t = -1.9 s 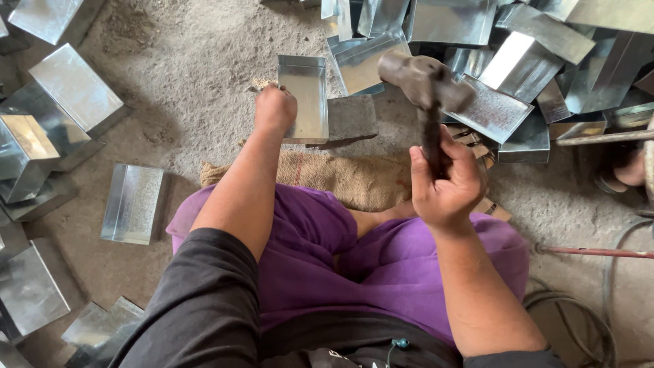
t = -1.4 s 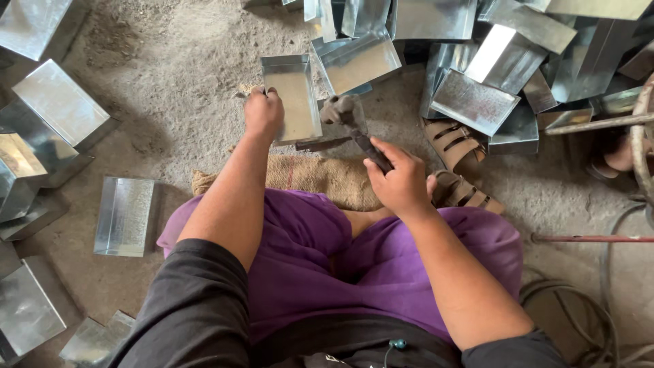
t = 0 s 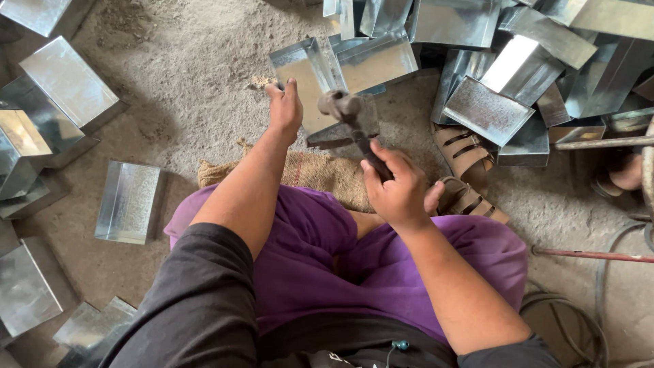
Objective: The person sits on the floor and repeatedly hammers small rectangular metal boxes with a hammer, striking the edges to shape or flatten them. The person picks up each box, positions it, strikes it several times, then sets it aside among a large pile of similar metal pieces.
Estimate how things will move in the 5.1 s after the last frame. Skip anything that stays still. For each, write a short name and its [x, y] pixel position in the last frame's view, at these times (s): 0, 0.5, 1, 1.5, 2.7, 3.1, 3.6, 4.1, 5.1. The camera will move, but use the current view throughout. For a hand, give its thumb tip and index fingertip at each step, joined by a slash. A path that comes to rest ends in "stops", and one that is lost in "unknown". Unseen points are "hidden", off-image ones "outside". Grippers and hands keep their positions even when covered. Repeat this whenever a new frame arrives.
ball-peen hammer: [360, 136] [363, 138] [383, 133] [394, 130] [382, 140] [467, 107] [406, 133] [399, 135] [369, 125]
rectangular sheet-metal box: [309, 88] [308, 90] [310, 100] [294, 117] [301, 115] [327, 91] [331, 93] [330, 91] [286, 132]
left hand: [291, 81]/[283, 89] [292, 86]/[277, 85] [299, 119]/[301, 116] [328, 149]/[312, 119] [321, 149]/[302, 81] [339, 132]/[298, 65] [342, 137]/[302, 65] [339, 135]/[305, 65] [300, 122]/[276, 100]
right hand: [366, 165]/[374, 147] [371, 164]/[377, 144] [386, 159]/[395, 139] [397, 160]/[408, 140] [382, 162]/[388, 141] [453, 152]/[464, 131] [408, 163]/[423, 143] [402, 162]/[414, 145] [371, 147]/[380, 131]

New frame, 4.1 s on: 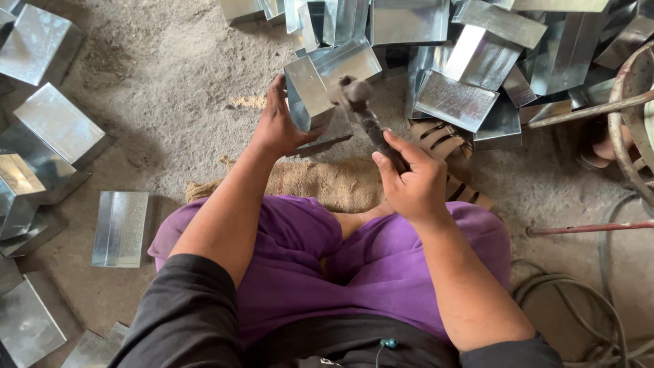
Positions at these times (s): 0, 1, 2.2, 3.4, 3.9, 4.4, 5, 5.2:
ball-peen hammer: [372, 127] [345, 121] [389, 133] [335, 100] [415, 127] [384, 134] [400, 119] [462, 108]
rectangular sheet-metal box: [308, 95] [272, 139] [312, 110] [321, 110] [308, 148] [298, 115] [320, 109] [324, 111]
left hand: [322, 136]/[281, 74] [282, 128]/[259, 110] [290, 115]/[282, 88] [300, 119]/[292, 91] [308, 127]/[314, 112] [274, 108]/[275, 98] [294, 110]/[291, 88] [296, 107]/[296, 87]
right hand: [378, 153]/[387, 135] [349, 143]/[356, 126] [386, 153]/[396, 124] [349, 133]/[351, 103] [408, 148]/[419, 123] [382, 158]/[390, 133] [396, 151]/[409, 119] [441, 152]/[478, 114]

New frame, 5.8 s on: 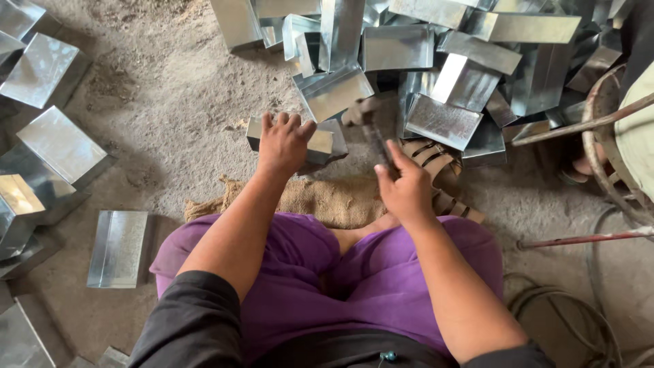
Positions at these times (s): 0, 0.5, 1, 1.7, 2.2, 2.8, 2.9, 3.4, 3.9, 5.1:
ball-peen hammer: [376, 141] [576, 139] [374, 117] [371, 151] [374, 145] [361, 154] [358, 155] [542, 152] [372, 143] [391, 157]
rectangular sheet-metal box: [291, 141] [338, 134] [335, 133] [294, 142] [293, 149] [295, 136] [296, 134] [289, 154] [284, 154] [292, 140]
left hand: [299, 133]/[310, 125] [316, 133]/[313, 117] [310, 131]/[310, 108] [310, 143]/[322, 124] [304, 135]/[311, 124] [308, 172]/[300, 109] [301, 174]/[300, 110] [299, 142]/[274, 123] [296, 144]/[271, 128] [313, 128]/[277, 103]
right hand: [377, 165]/[386, 141] [524, 159]/[545, 138] [377, 151]/[386, 124] [376, 172]/[384, 154] [378, 169]/[385, 154] [368, 173]/[375, 162] [366, 170]/[374, 160] [487, 181]/[499, 173] [375, 167]/[381, 156] [385, 162]/[387, 157]

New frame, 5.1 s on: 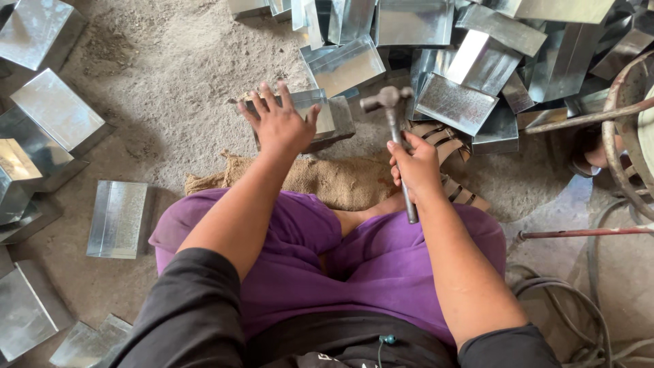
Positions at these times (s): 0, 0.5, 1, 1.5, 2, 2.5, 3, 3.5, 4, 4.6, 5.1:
ball-peen hammer: [396, 138] [399, 138] [355, 123] [405, 122] [395, 130] [389, 125] [416, 115] [434, 47] [422, 130] [382, 118] [386, 121]
rectangular sheet-metal box: [292, 119] [292, 122] [293, 120] [293, 122] [292, 115] [302, 107] [314, 114] [326, 113] [328, 115] [296, 103] [306, 97]
left hand: [315, 106]/[277, 78] [309, 140]/[294, 90] [305, 137]/[297, 92] [302, 136]/[295, 91] [279, 149]/[287, 91] [307, 111]/[326, 83] [309, 91]/[304, 89] [310, 97]/[304, 90] [312, 96]/[312, 82] [310, 111]/[314, 99] [311, 112]/[310, 87]
right hand: [390, 144]/[392, 138] [390, 147]/[392, 136] [359, 141]/[365, 122] [397, 130]/[405, 122] [389, 137]/[397, 130] [383, 139]/[393, 124] [407, 137]/[420, 118] [418, 84]/[420, 78] [416, 144]/[422, 129] [384, 143]/[393, 128] [387, 143]/[395, 127]

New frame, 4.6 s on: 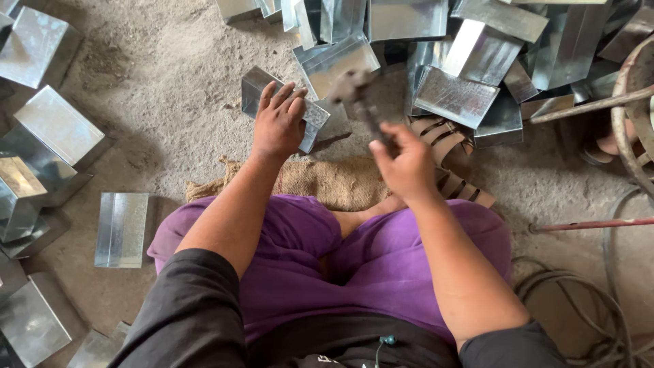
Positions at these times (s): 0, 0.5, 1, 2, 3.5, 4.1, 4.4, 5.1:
ball-peen hammer: [370, 118] [375, 120] [355, 126] [387, 105] [371, 117] [356, 129] [338, 139] [337, 140]
rectangular sheet-metal box: [285, 108] [296, 101] [289, 100] [293, 105] [276, 121] [277, 124] [288, 131] outside
left hand: [300, 115]/[302, 103] [301, 116]/[299, 91] [303, 115]/[293, 91] [289, 125]/[292, 90] [310, 147]/[275, 88] [298, 155]/[276, 94] [299, 169]/[280, 96] outside
right hand: [374, 143]/[382, 128] [377, 143]/[386, 125] [364, 147]/[369, 129] [388, 132]/[396, 121] [372, 137]/[380, 121] [359, 148]/[367, 134] [342, 163]/[345, 143] [341, 167]/[342, 133]

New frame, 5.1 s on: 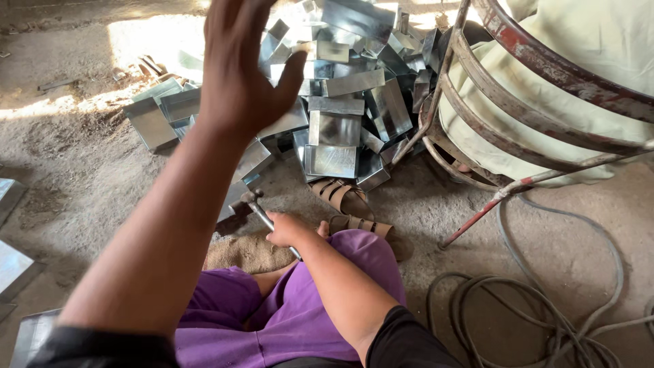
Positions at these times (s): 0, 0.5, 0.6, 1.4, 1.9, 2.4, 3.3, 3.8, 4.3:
ball-peen hammer: [264, 217] [282, 217] [284, 215] [276, 234] [280, 185] [271, 190] [258, 197] [246, 202] [280, 182]
rectangular sheet-metal box: [37, 335] [37, 335] [37, 335] [19, 341] [149, 226] [168, 219] [176, 215] [188, 211] [183, 228]
left hand: [297, 57]/[279, 7] [92, 324]/[74, 310] [75, 353]/[46, 346] [98, 331]/[23, 328] [173, 250]/[146, 195] [210, 244]/[187, 191] [211, 243]/[190, 192] [214, 245]/[194, 195] [206, 226]/[189, 207]
right hand: [271, 239]/[269, 210] [266, 225]/[270, 200] [274, 223]/[274, 209] [264, 232]/[266, 239] [271, 198]/[273, 190] [263, 201]/[272, 204] [250, 210]/[257, 204] [244, 215]/[250, 211] [283, 195]/[281, 204]

